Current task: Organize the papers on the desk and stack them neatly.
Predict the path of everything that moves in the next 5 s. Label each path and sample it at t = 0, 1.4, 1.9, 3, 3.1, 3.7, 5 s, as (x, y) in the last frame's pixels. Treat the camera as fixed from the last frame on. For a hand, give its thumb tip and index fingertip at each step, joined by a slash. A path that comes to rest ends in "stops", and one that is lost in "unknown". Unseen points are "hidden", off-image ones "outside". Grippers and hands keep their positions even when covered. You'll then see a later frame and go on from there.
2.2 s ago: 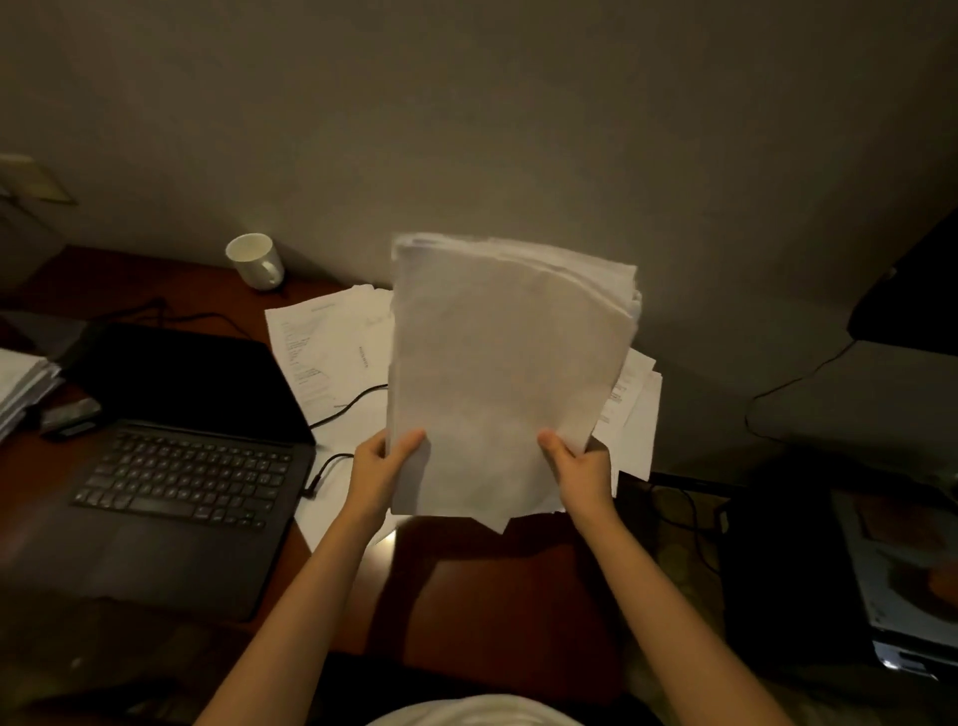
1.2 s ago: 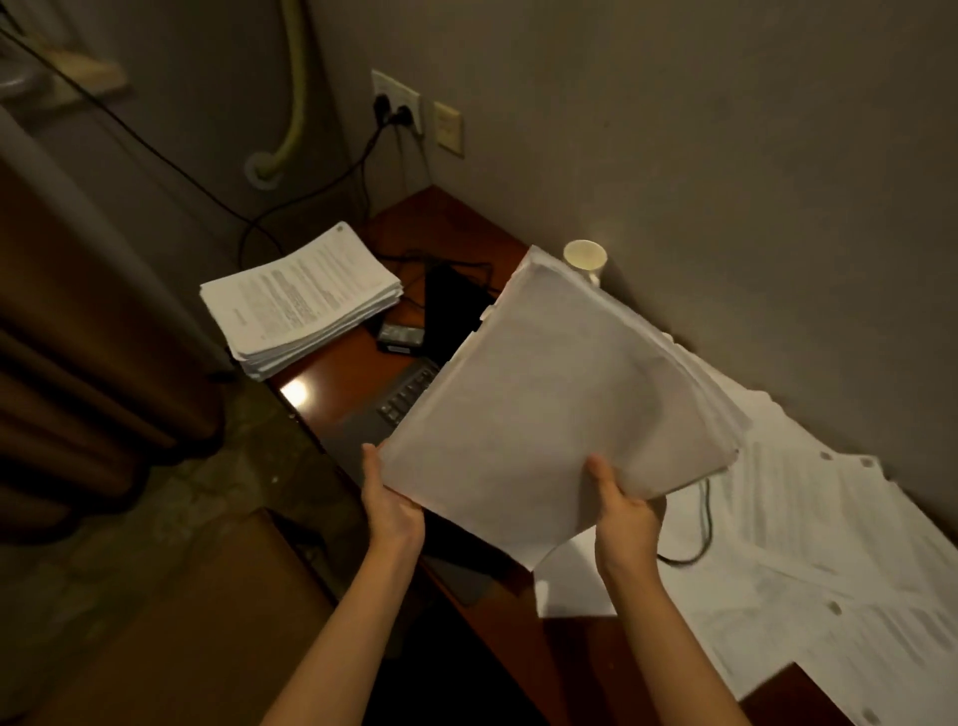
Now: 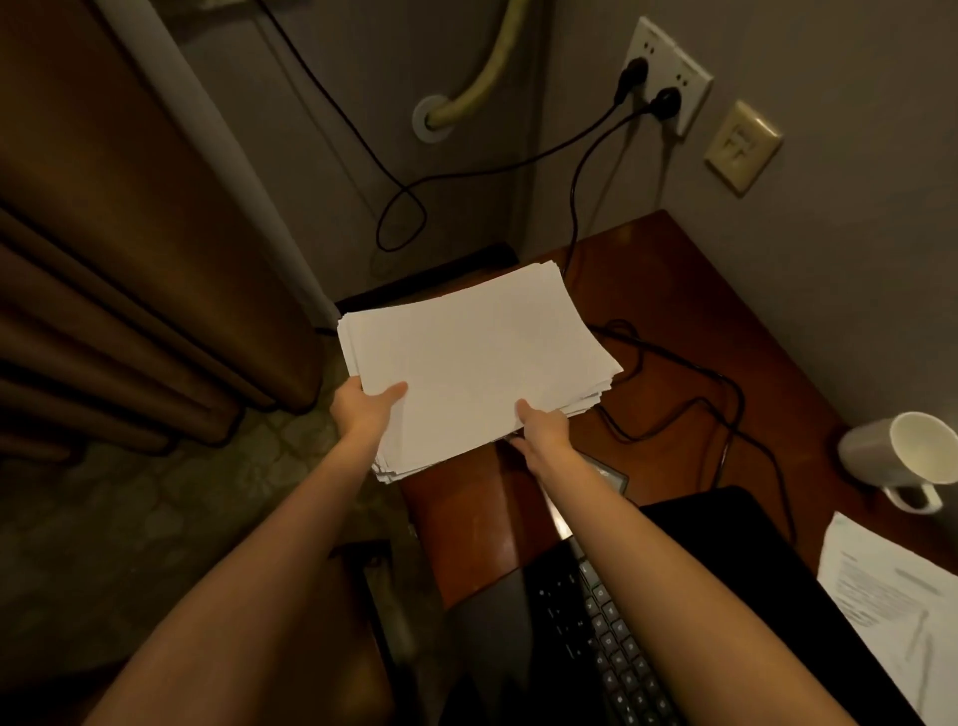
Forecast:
stack of white papers: (472, 364) (611, 502) (611, 502) (611, 502) (611, 502) (611, 502) hidden
left hand: (401, 384)/(379, 381) outside outside outside outside outside outside
right hand: (512, 408)/(520, 405) outside outside outside outside outside outside

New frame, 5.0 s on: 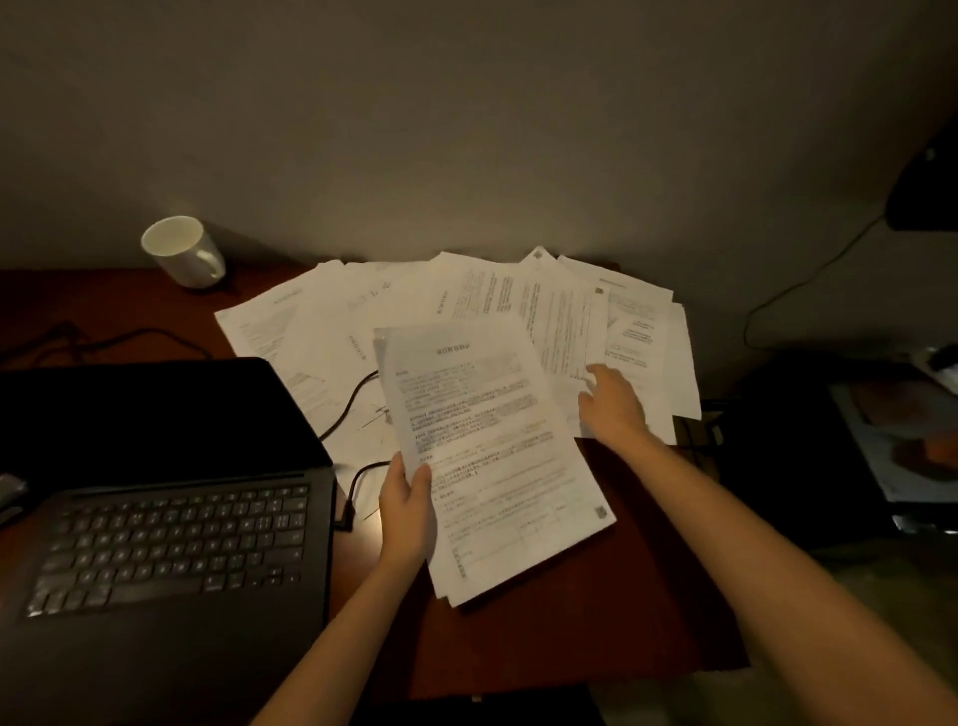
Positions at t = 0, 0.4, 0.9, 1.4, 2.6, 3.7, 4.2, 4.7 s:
sheaf of printed documents: (486, 457) (473, 422) (495, 483) (482, 517) (487, 560) (464, 511) (457, 488) (462, 480)
printed text sheet: (486, 454) (473, 423) (493, 488) (480, 522) (484, 567) hidden hidden hidden
printed text sheet: (566, 337) (566, 361) (600, 494) (599, 532) (604, 555) (458, 526) (451, 500) (456, 493)
blank white sheet: hidden hidden hidden hidden (504, 435) (504, 435) (509, 412) (530, 438)
left hand: (428, 467)/(436, 451) (420, 436)/(430, 422) (413, 489)/(428, 460) (411, 515)/(405, 467) (413, 551)/(416, 505) (407, 514)/(367, 464) (402, 497)/(391, 455) (400, 494)/(389, 452)
right hand: (585, 388)/(588, 364) (572, 404)/(583, 380) (571, 540)/(603, 508) (572, 586)/(593, 544) (652, 633)/(659, 582) (562, 471)/(565, 425) (552, 428)/(559, 415) (605, 417)/(598, 426)

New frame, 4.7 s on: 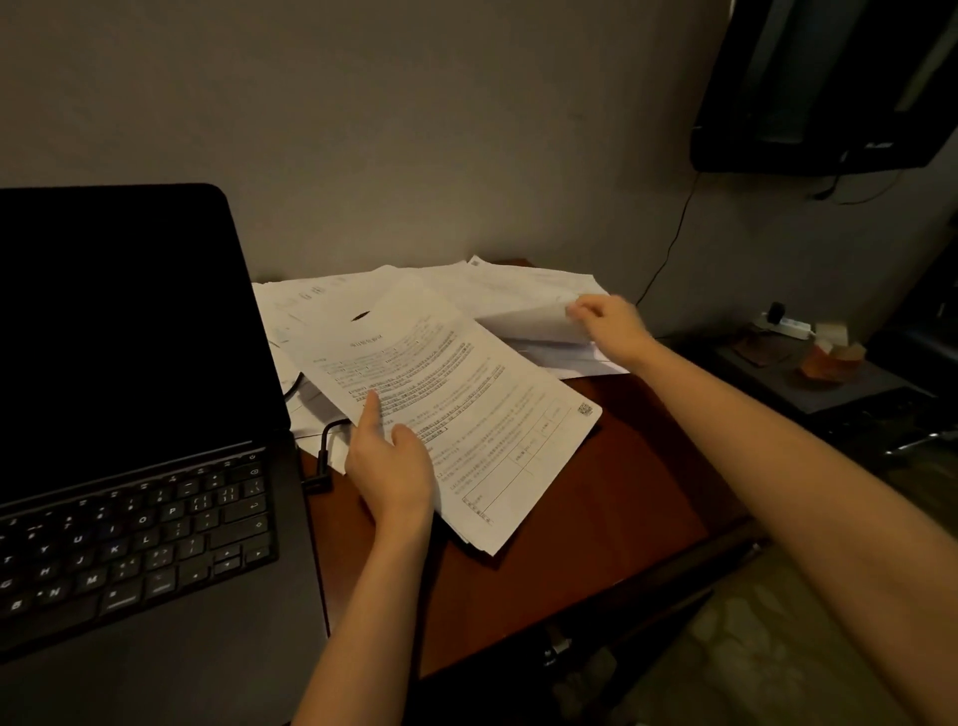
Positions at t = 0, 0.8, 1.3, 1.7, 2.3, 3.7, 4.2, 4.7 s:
sheaf of printed documents: (452, 412) (452, 449) (439, 442) (445, 433) (470, 450) (448, 433) (489, 469) (460, 448)
blank white sheet: (516, 307) (432, 429) (430, 439) (438, 433) hidden hidden hidden hidden
blank white sheet: hidden (480, 313) (476, 319) (499, 310) (427, 398) (445, 429) hidden hidden
sheet printed on one side: hidden hidden hidden hidden (493, 318) (544, 271) (487, 430) (459, 445)
left hand: (387, 427)/(363, 388) (385, 450)/(311, 380) (377, 431)/(328, 404) (371, 450)/(328, 404) (405, 409)/(352, 391) (370, 453)/(333, 398) (438, 410)/(393, 389) (379, 464)/(330, 379)
right hand: (573, 305)/(568, 324) (517, 365)/(505, 354) (521, 371)/(516, 362) (578, 284)/(577, 294) (465, 481)/(457, 456) (614, 265)/(609, 274) (586, 474)/(576, 462) (525, 366)/(513, 351)

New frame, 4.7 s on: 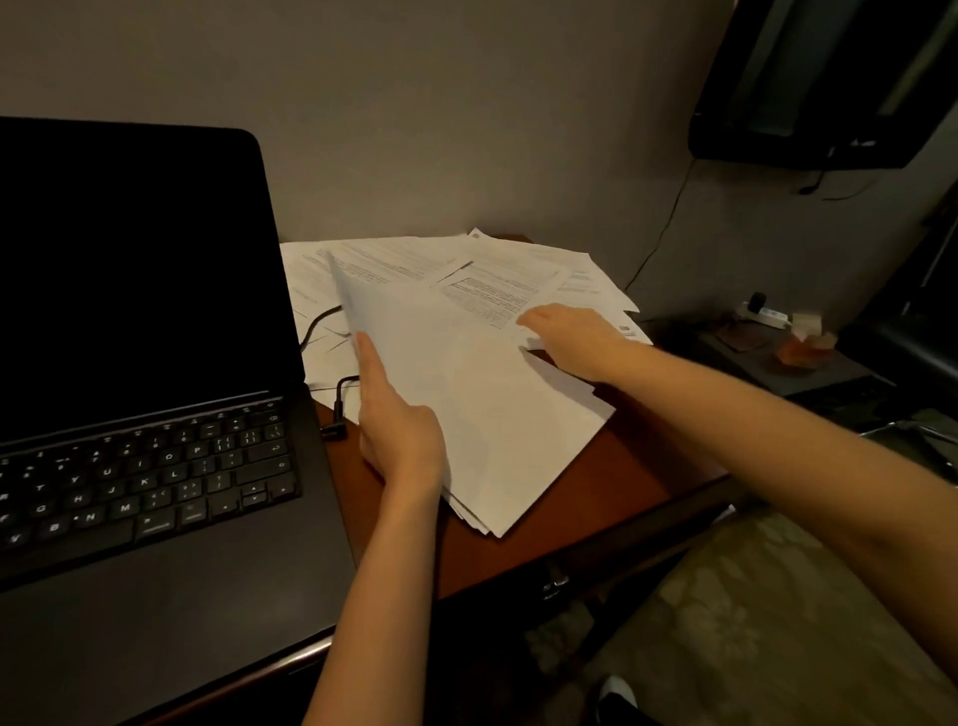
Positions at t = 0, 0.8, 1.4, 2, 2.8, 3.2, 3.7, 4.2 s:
sheaf of printed documents: (472, 404) (466, 390) (477, 416) (468, 403) (468, 400) (472, 396) (479, 392) (502, 410)
printed text sheet: (501, 287) (487, 275) (484, 403) (471, 387) (466, 390) (467, 390) (478, 387) hidden
sheet with ID card photocopy: hidden hidden (513, 289) (513, 289) (504, 290) (523, 280) (596, 190) (479, 323)
left hand: (394, 416)/(350, 333) (390, 407)/(354, 332) (383, 343)/(401, 341) (408, 385)/(403, 366) (395, 398)/(364, 347) (395, 399)/(370, 347) (399, 390)/(375, 340) (375, 359)/(414, 373)
right hand: (531, 333)/(519, 319) (520, 304)/(523, 294) (417, 325)/(419, 336) (455, 302)/(453, 310) (517, 315)/(513, 316) (556, 306)/(561, 299) (613, 165)/(605, 172) (579, 274)/(578, 278)

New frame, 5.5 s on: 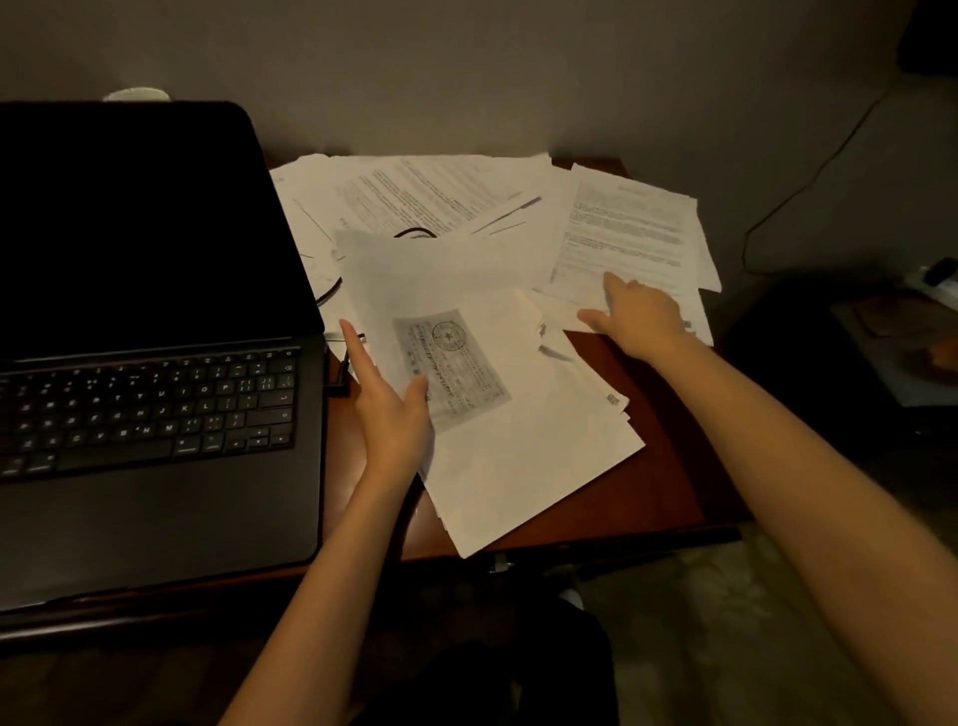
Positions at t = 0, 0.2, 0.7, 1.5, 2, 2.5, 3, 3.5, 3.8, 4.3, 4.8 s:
sheaf of printed documents: (479, 386) (484, 393) (507, 408) (513, 403) (522, 375) (548, 357) (554, 352) (550, 361) (554, 359) (561, 362) (580, 415)
sheet with ID card photocopy: (479, 386) (482, 386) (515, 391) hidden hidden hidden hidden hidden hidden hidden hidden
printed text sheet: (626, 247) (638, 260) (641, 251) (505, 390) (509, 367) (534, 352) hidden hidden hidden hidden hidden
sheet with red stamp: hidden hidden hidden (633, 262) (643, 267) (698, 151) (572, 312) (565, 336) (567, 334) (575, 336) (614, 411)
blank white sheet: hidden hidden hidden (656, 188) (656, 188) (656, 188) (656, 188) (656, 188) (647, 208) (676, 188) (558, 213)
left hand: (420, 378)/(343, 320) (421, 388)/(379, 335) (454, 421)/(427, 400) (455, 400)/(452, 404) (488, 415)/(464, 399) (512, 398)/(492, 381) (458, 328)/(500, 345) (510, 372)/(481, 375) (510, 375)/(485, 385) (514, 378)/(497, 384) (464, 365)/(491, 372)
right hand: (579, 309)/(608, 282) (595, 325)/(615, 303) (658, 316)/(644, 325) (428, 284)/(428, 275) (651, 356)/(711, 364) (789, 235)/(794, 237) (663, 429)/(633, 416) (668, 328)/(633, 306) (669, 272)/(719, 242) (706, 226)/(699, 229) (633, 397)/(620, 365)

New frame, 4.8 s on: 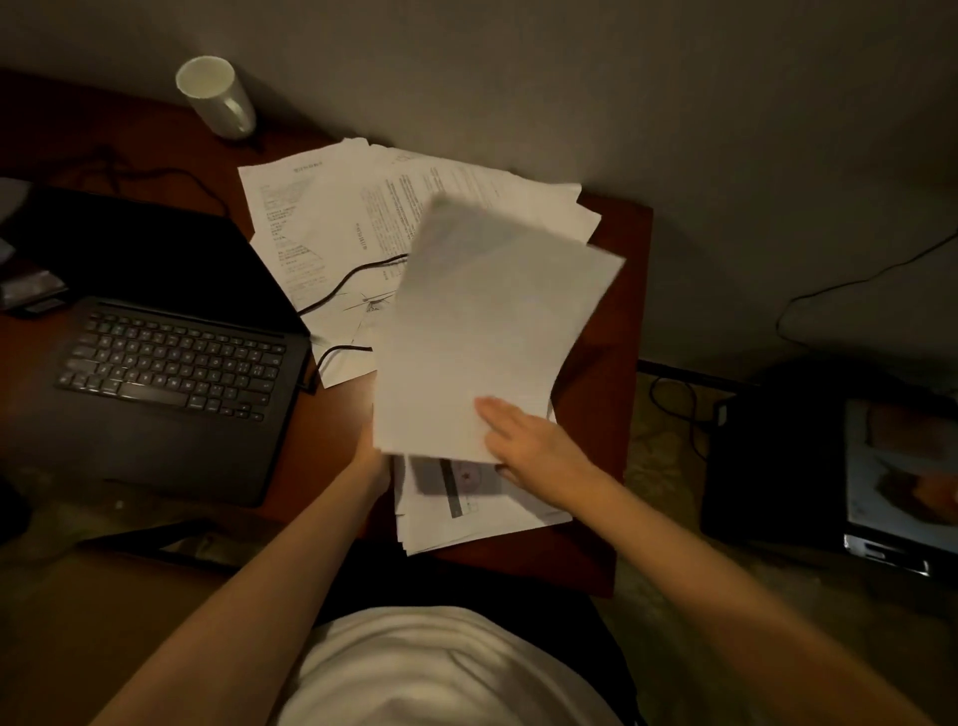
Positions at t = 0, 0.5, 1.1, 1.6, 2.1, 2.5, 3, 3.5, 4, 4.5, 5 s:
sheaf of printed documents: (472, 472) (472, 428) (487, 315) (486, 357) (488, 361) (493, 352) (467, 356) (427, 379) (413, 406) (415, 392) (416, 391)
blank white sheet: (482, 329) (466, 407) (484, 329) (472, 375) (474, 374) (484, 361) (464, 358) (422, 380) (407, 399) (406, 378) (407, 380)
printed text sheet: (412, 202) (412, 202) (412, 202) (412, 202) (412, 202) (412, 202) (412, 202) (412, 202) (412, 202) (416, 210) (458, 197)
left hand: (397, 405)/(417, 416) (428, 421)/(421, 427) (406, 354)/(409, 333) (377, 307)/(367, 251) (371, 265)/(390, 254) (389, 235)/(402, 268) (412, 335)/(388, 296) (373, 424)/(371, 405) (384, 455)/(378, 446) (393, 440)/(386, 432) (394, 436)/(387, 431)
right hand: (509, 478)/(504, 453) (524, 498)/(510, 492) (542, 353)/(555, 335) (537, 377)/(570, 345) (530, 386)/(556, 350) (535, 390)/(551, 363) (514, 380)/(524, 376) (470, 383)/(480, 366) (500, 313)/(501, 278) (487, 259)/(462, 224) (551, 248)/(540, 245)

